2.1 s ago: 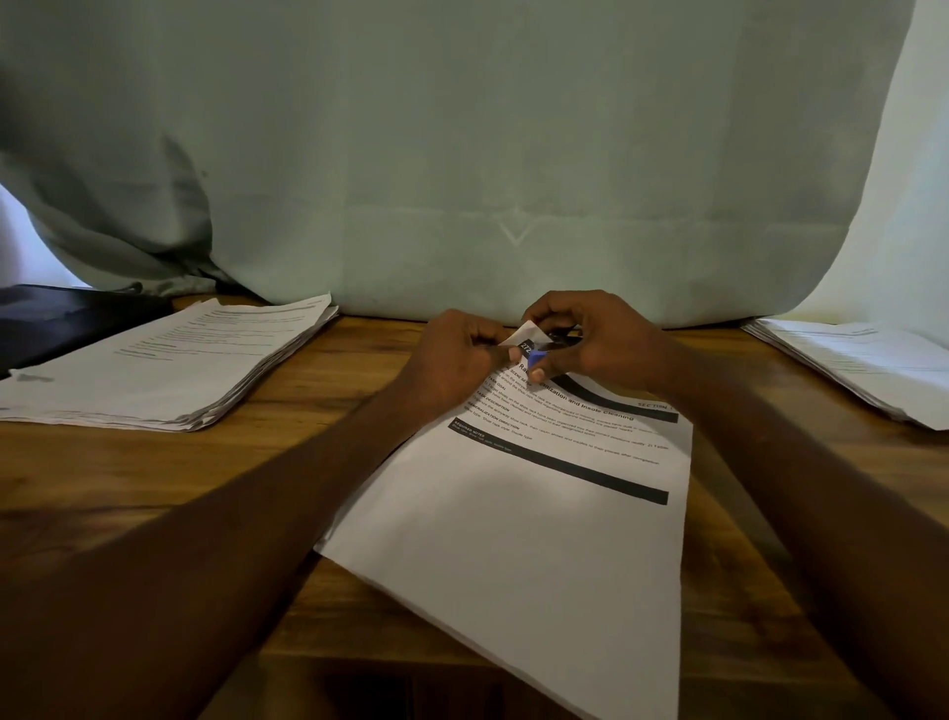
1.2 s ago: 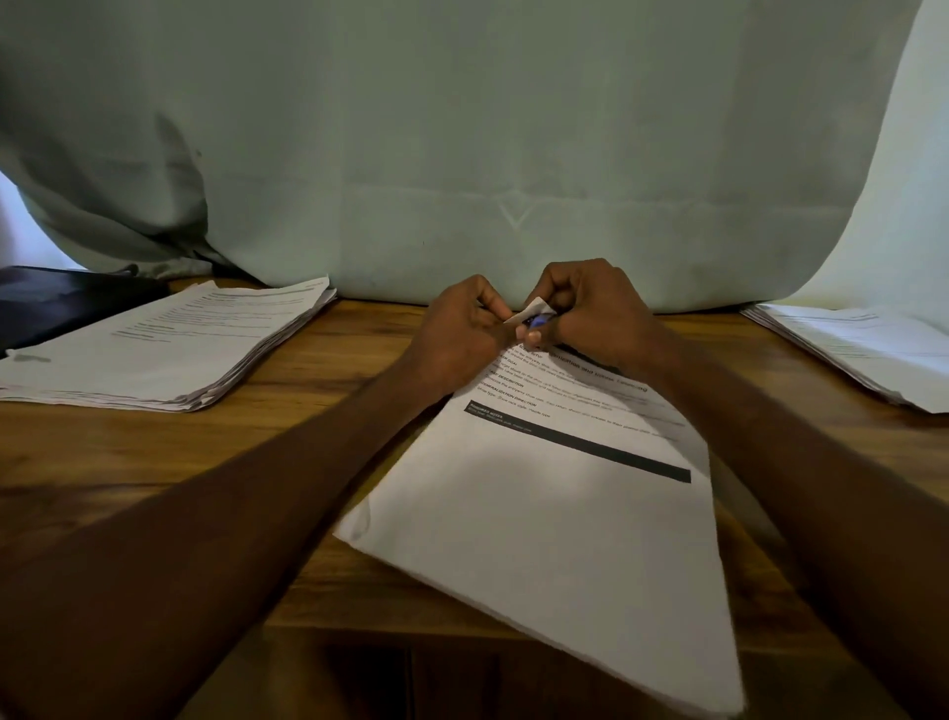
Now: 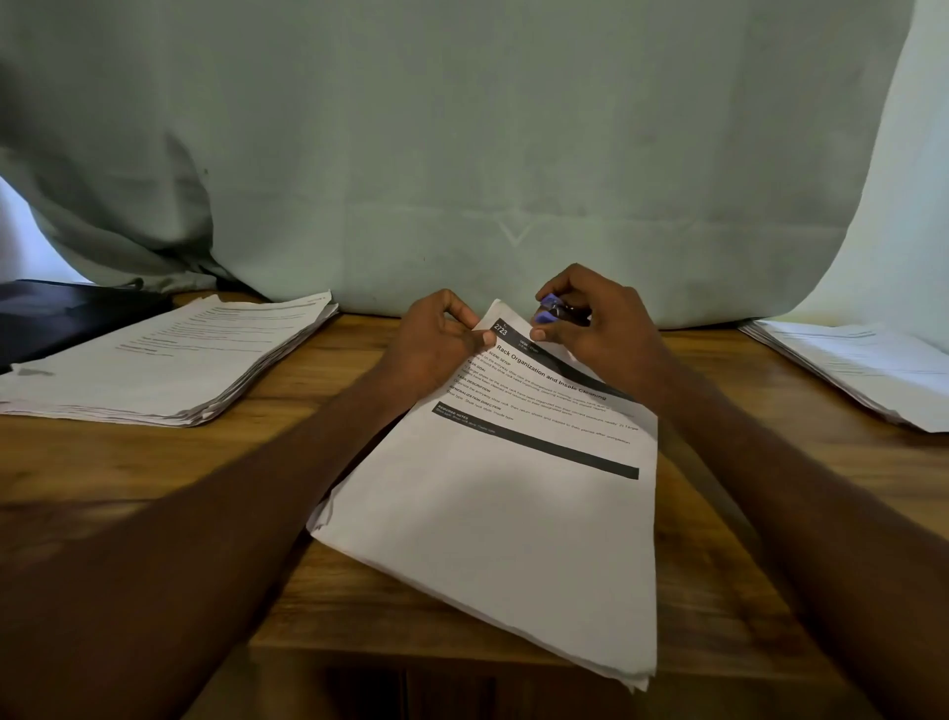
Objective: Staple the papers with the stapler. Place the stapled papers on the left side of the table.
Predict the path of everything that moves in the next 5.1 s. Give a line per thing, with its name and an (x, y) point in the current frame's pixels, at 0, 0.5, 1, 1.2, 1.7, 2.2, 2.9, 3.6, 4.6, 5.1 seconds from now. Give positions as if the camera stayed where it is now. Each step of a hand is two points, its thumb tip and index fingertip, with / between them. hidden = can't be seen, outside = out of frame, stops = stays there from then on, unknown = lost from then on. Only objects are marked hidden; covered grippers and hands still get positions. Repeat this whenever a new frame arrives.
paper stack with black bands: (519, 463) (521, 464) (525, 477) (524, 478) (529, 478) (523, 473) (516, 465) (525, 476) (506, 434) (496, 384)
small blue and gray stapler: (560, 312) (547, 323) (527, 333) (526, 333) (531, 323) (533, 324) (575, 301) (545, 312) (588, 285) (603, 360)
left hand: (495, 334)/(472, 328) (497, 334)/(475, 328) (507, 343)/(490, 336) (511, 346)/(491, 338) (514, 346)/(490, 338) (492, 344)/(495, 335) (472, 346)/(475, 338) (498, 328)/(497, 326) (484, 342)/(486, 338) (449, 305)/(445, 302)
right hand: (529, 330)/(545, 302) (522, 346)/(523, 304) (512, 351)/(507, 317) (511, 349)/(511, 321) (508, 344)/(508, 316) (518, 346)/(514, 309) (544, 278)/(535, 288) (520, 324)/(517, 317) (565, 283)/(561, 274) (560, 301)/(561, 323)

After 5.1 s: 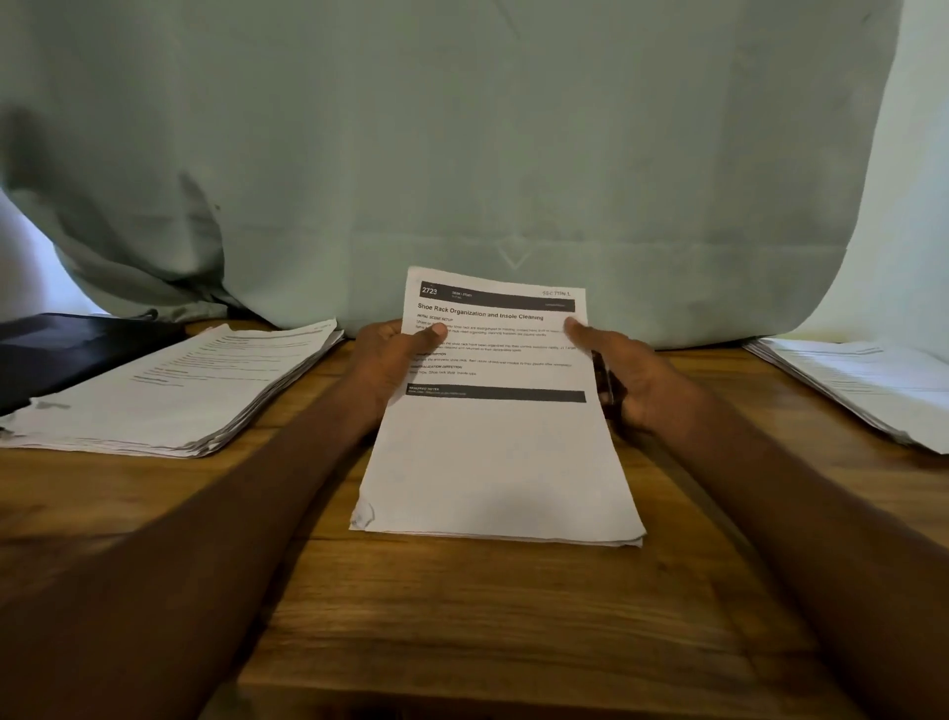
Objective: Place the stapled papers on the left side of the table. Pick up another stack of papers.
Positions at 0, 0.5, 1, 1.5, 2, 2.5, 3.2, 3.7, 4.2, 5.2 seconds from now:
paper stack with black bands: (497, 408) (495, 390) (500, 374) (429, 332) (210, 314) (142, 330) (166, 376) (159, 380) (183, 380) (183, 380)
small blue and gray stapler: (603, 383) (583, 336) (599, 335) (542, 371) (354, 367) (315, 359) (267, 349) (254, 357) (340, 367) (523, 387)
left hand: (449, 332)/(446, 327) (432, 334)/(435, 325) (450, 343)/(452, 337) (369, 357)/(357, 350) (155, 343)/(136, 347) (88, 342)/(61, 335) (105, 392)/(93, 368) (112, 399)/(91, 374) (169, 373)/(126, 325) (469, 393)/(459, 395)
right hand: (558, 326)/(560, 346) (534, 353)/(529, 342) (548, 343)/(547, 331) (495, 319)/(501, 316) (310, 338)/(322, 333) (224, 340)/(244, 339) (241, 361)/(270, 354) (247, 373)/(257, 375) (317, 365)/(346, 351) (495, 402)/(515, 372)

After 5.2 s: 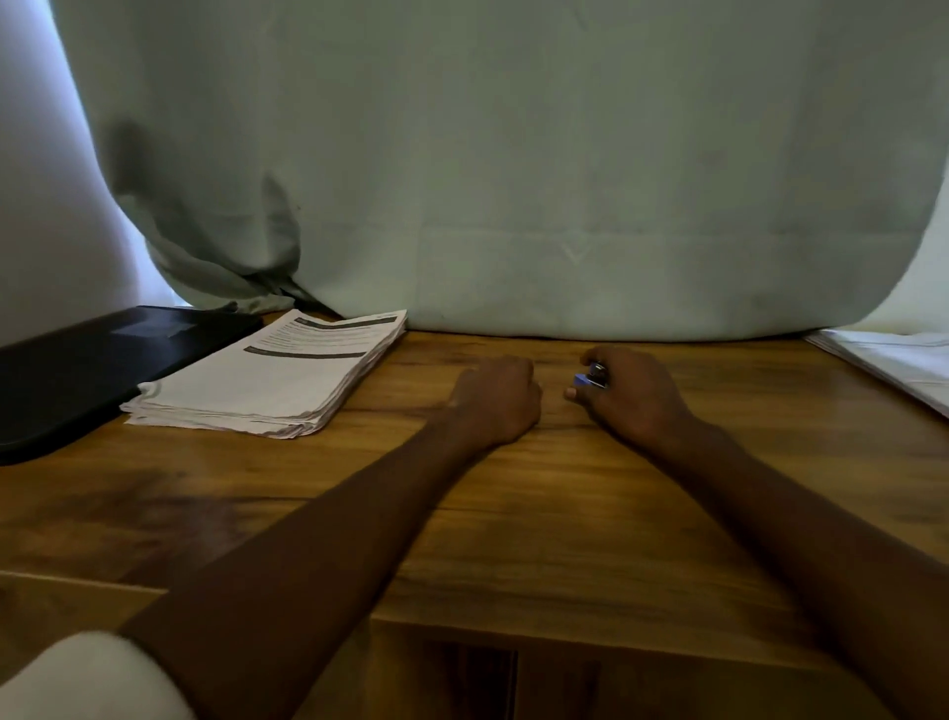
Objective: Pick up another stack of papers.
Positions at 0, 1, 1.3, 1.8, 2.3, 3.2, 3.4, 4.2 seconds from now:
small blue and gray stapler: (592, 377) (653, 385) (688, 403) stops
left hand: (538, 382)/(526, 384) (546, 383)/(532, 379) (656, 343)/(638, 338) (928, 397)/(899, 420) (938, 404)/(904, 413) (948, 409)/(909, 396) (932, 414)/(910, 346) (941, 414)/(871, 363)
right hand: (564, 391)/(581, 362) (633, 382)/(657, 375) (754, 330)/(769, 307) outside outside outside outside outside

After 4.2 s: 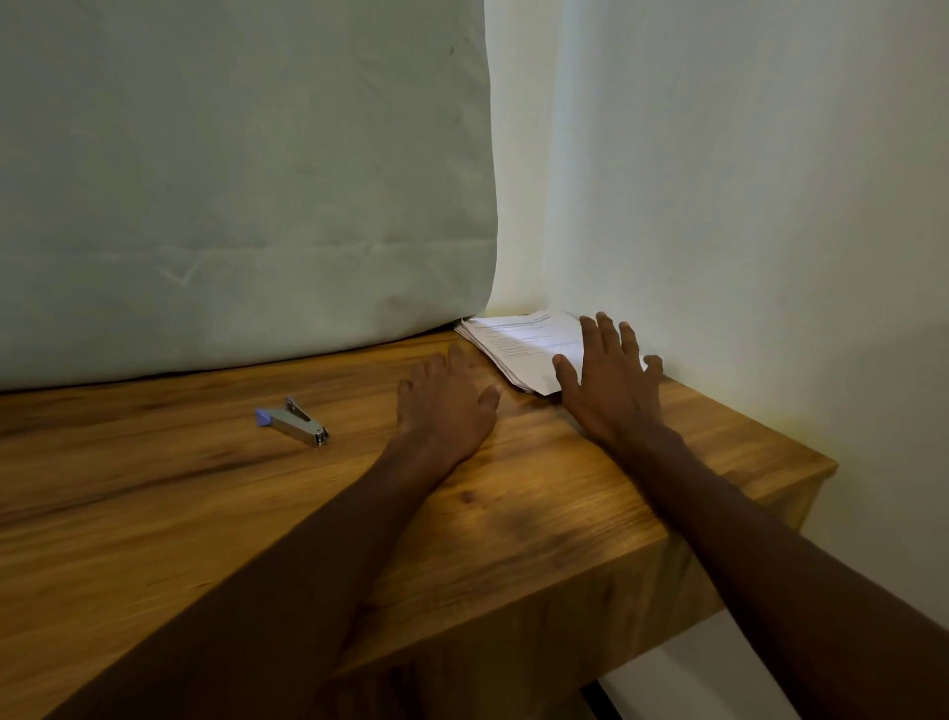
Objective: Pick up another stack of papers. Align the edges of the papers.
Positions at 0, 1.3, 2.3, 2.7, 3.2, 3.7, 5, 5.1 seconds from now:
paper stack with gray header: (537, 349) (561, 352) (567, 304) (559, 290) (502, 293) (172, 216) (67, 274) (76, 284)
left hand: (493, 384)/(454, 349) (520, 334)/(501, 332) (533, 330)/(497, 329) (528, 319)/(522, 306) (466, 301)/(454, 277) (89, 223)/(78, 181) (35, 358)/(14, 327) (43, 367)/(29, 342)
right hand: (562, 355)/(588, 319) (605, 355)/(627, 350) (626, 287)/(641, 273) (644, 284)/(658, 272) (583, 311)/(582, 298) (267, 276)/(271, 252) (136, 351)/(168, 326) (137, 369)/(180, 347)

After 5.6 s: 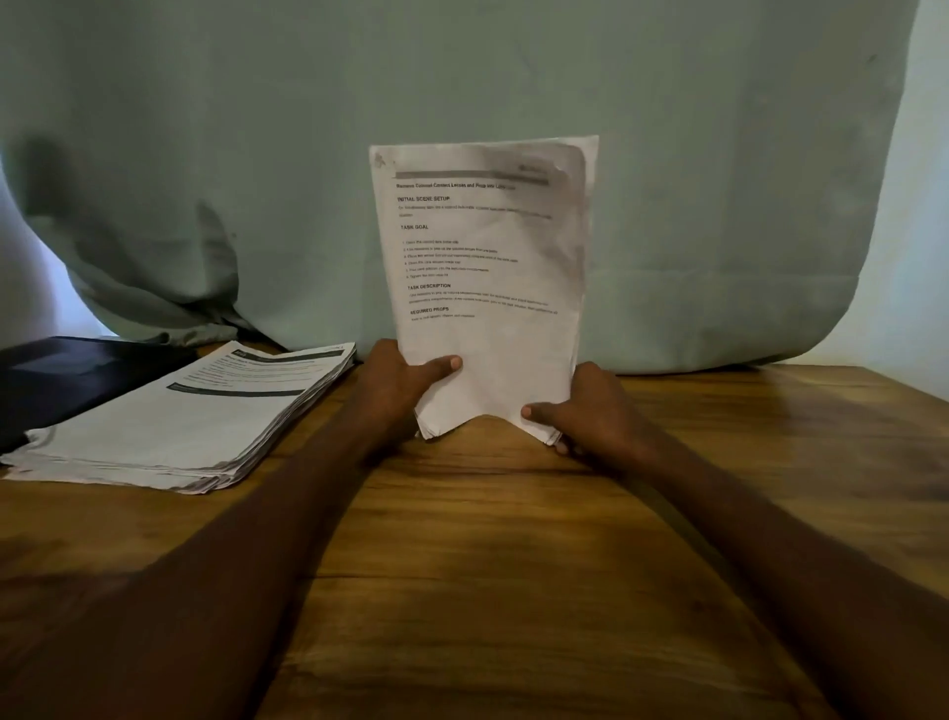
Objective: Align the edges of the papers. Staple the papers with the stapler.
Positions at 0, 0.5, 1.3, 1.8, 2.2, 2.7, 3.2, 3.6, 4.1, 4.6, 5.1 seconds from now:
paper stack with gray header: (486, 288) (509, 294) (502, 292) (503, 288) (504, 294) (478, 378) (480, 422) (508, 462) (524, 496) (514, 533) (523, 545)
small blue and gray stapler: (641, 444) (641, 444) (641, 444) (641, 444) (641, 444) (641, 444) (646, 442) (648, 337) (607, 362) (607, 398) (567, 393)
left hand: (462, 359)/(447, 338) (472, 358)/(462, 333) (463, 311)/(452, 295) (466, 324)/(443, 317) (463, 327)/(451, 312) (418, 346)/(426, 339) (433, 387)/(436, 375) (477, 399)/(495, 388) (526, 409)/(536, 403) (520, 401)/(521, 401) (535, 400)/(534, 410)
right hand: (524, 404)/(549, 393) (561, 338)/(561, 325) (540, 342)/(541, 323) (538, 353)/(540, 338) (539, 356)/(539, 350) (527, 379)/(525, 404) (600, 438)/(610, 419) (635, 334)/(614, 329) (576, 367)/(595, 384) (575, 367)/(551, 347) (560, 404)/(549, 373)

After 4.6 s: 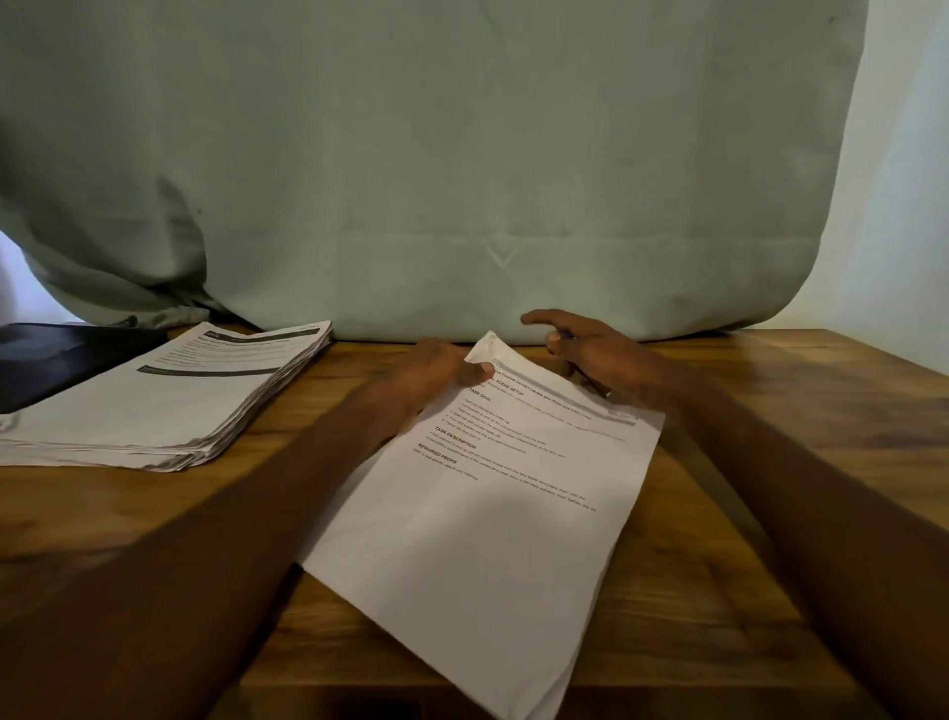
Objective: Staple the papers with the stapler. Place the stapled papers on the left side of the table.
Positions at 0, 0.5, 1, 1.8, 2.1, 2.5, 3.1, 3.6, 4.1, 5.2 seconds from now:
paper stack with gray header: (492, 497) (501, 508) (497, 508) (494, 509) (490, 507) (470, 434) (451, 415) (465, 394) (467, 388) (167, 388)
small blue and gray stapler: (578, 364) (538, 360) (521, 363) (521, 360) (513, 356) (578, 320) hidden hidden hidden (582, 381)
left hand: (494, 371)/(496, 371) (509, 368)/(508, 378) (512, 367)/(509, 375) (520, 372)/(517, 373) (510, 373)/(497, 378) (416, 362)/(412, 362) (387, 348)/(370, 346) (397, 345)/(402, 355) (412, 376)/(413, 371) (74, 378)/(62, 382)
right hand: (548, 335)/(524, 316) (533, 371)/(522, 341) (515, 375)/(508, 349) (511, 374)/(513, 354) (503, 365)/(502, 353) (555, 320)/(574, 307) (549, 337)/(562, 330) (509, 369)/(504, 364) (506, 361)/(503, 357) (210, 352)/(247, 340)

